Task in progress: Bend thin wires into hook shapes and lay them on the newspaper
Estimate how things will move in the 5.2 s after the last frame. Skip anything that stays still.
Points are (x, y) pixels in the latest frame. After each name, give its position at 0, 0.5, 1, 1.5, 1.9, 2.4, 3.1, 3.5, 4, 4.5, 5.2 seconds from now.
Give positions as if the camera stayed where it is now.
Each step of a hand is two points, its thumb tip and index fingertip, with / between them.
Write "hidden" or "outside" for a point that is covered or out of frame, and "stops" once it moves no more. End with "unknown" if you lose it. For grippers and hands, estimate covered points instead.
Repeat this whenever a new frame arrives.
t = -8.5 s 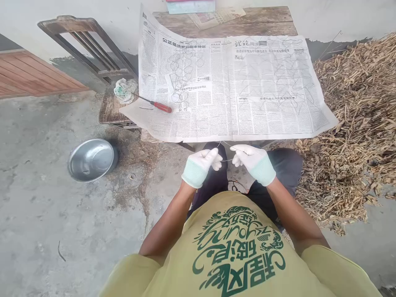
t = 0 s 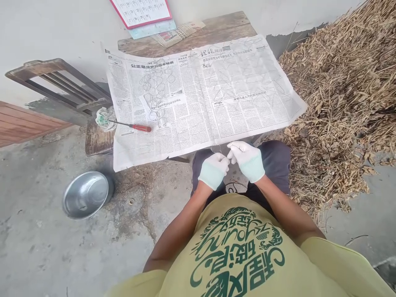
left hand: (226, 161)/(227, 164) (230, 165)/(230, 168) (235, 170)/(235, 172) (237, 177)/(237, 179) (232, 169)/(230, 173) (231, 169)/(228, 172) (235, 170)/(234, 176) (229, 167)/(229, 175) (228, 162)/(229, 169) (218, 154)/(224, 154) (222, 154)/(221, 158)
right hand: (232, 147)/(226, 148) (230, 149)/(224, 148) (230, 152)/(229, 151) (238, 135)/(229, 142) (232, 155)/(229, 155) (231, 164)/(232, 164) (236, 157)/(235, 163) (231, 146)/(230, 157) (232, 151)/(229, 158) (233, 157)/(234, 163) (233, 155)/(229, 161)

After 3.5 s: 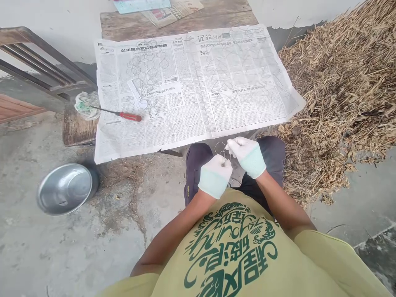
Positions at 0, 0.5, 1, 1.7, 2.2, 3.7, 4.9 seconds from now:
thin metal wire: (223, 149) (218, 148) (223, 149) (221, 151) (220, 151) (218, 154) (216, 154)
left hand: (226, 161)/(225, 169) (225, 156)/(226, 163) (215, 148)/(221, 148) (219, 148)/(218, 152) (218, 147)/(217, 150) (217, 148)/(218, 154) (216, 150)/(215, 155)
right hand: (229, 140)/(227, 151) (229, 145)/(227, 152) (230, 151)/(231, 157) (230, 149)/(226, 155) (226, 150)/(222, 155) (220, 158)/(221, 160) (218, 160)/(219, 164)

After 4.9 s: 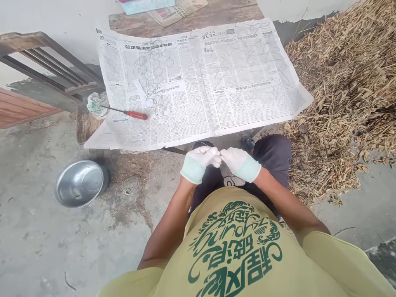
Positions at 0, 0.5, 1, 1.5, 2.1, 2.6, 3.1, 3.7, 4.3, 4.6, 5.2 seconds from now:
left hand: (219, 147)/(219, 153) (223, 148)/(223, 155) (221, 148)/(220, 151) (218, 149)/(222, 153) (215, 147)/(221, 157) (196, 141)/(209, 147) (217, 152)/(220, 149) (220, 162)/(219, 156) (217, 158)/(217, 155) (214, 161)/(216, 167) (204, 155)/(203, 163)
right hand: (222, 158)/(223, 162) (225, 154)/(223, 157) (224, 150)/(228, 157) (229, 148)/(229, 154) (228, 149)/(230, 160) (228, 146)/(230, 158) (227, 149)/(231, 161) (228, 148)/(230, 161) (225, 150)/(233, 166) (226, 152)/(233, 168) (229, 149)/(232, 163)

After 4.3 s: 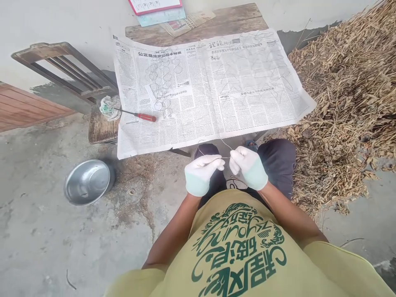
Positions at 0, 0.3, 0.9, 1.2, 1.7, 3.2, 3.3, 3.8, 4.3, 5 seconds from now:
thin metal wire: (225, 157) (225, 159) (224, 156) (223, 155) (224, 157) (222, 149) (221, 150) (219, 149) (216, 147) (220, 146)
left hand: (221, 160)/(220, 157) (218, 162)/(219, 168) (209, 156)/(208, 164) (213, 154)/(212, 161) (218, 152)/(217, 154) (218, 158)/(216, 164) (219, 158)/(217, 165) (213, 156)/(214, 161) (210, 147)/(213, 154) (214, 150)/(215, 151)
right hand: (229, 152)/(236, 167) (230, 154)/(236, 169) (233, 150)/(236, 165) (233, 151)/(232, 161) (231, 150)/(227, 159) (228, 151)/(225, 140) (227, 150)/(221, 143) (226, 148)/(222, 148) (223, 148)/(221, 151) (226, 144)/(224, 146)

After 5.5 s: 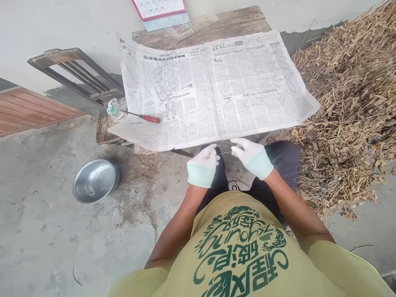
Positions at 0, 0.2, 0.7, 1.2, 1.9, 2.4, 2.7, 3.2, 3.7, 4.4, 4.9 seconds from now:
thin metal wire: (225, 152) (224, 150) (225, 146) (225, 150) (230, 150) (227, 152) (228, 153) (231, 154) (231, 155) (229, 158) (227, 166)
left hand: (213, 151)/(214, 145) (213, 150)/(215, 145) (221, 149)/(221, 157) (214, 146)/(216, 142) (224, 149)/(227, 150) (223, 149)/(226, 152) (225, 147)/(226, 150) (220, 148)/(228, 153) (217, 149)/(222, 159) (221, 153)/(217, 176) (227, 163)/(220, 180)
right hand: (233, 147)/(229, 141) (233, 146)/(228, 148) (229, 149)/(224, 155) (228, 156)/(222, 160) (233, 149)/(234, 142) (231, 154)/(222, 153) (231, 154)/(225, 156) (238, 150)/(232, 148) (236, 151)/(231, 149) (237, 154)/(230, 149) (231, 158)/(231, 164)

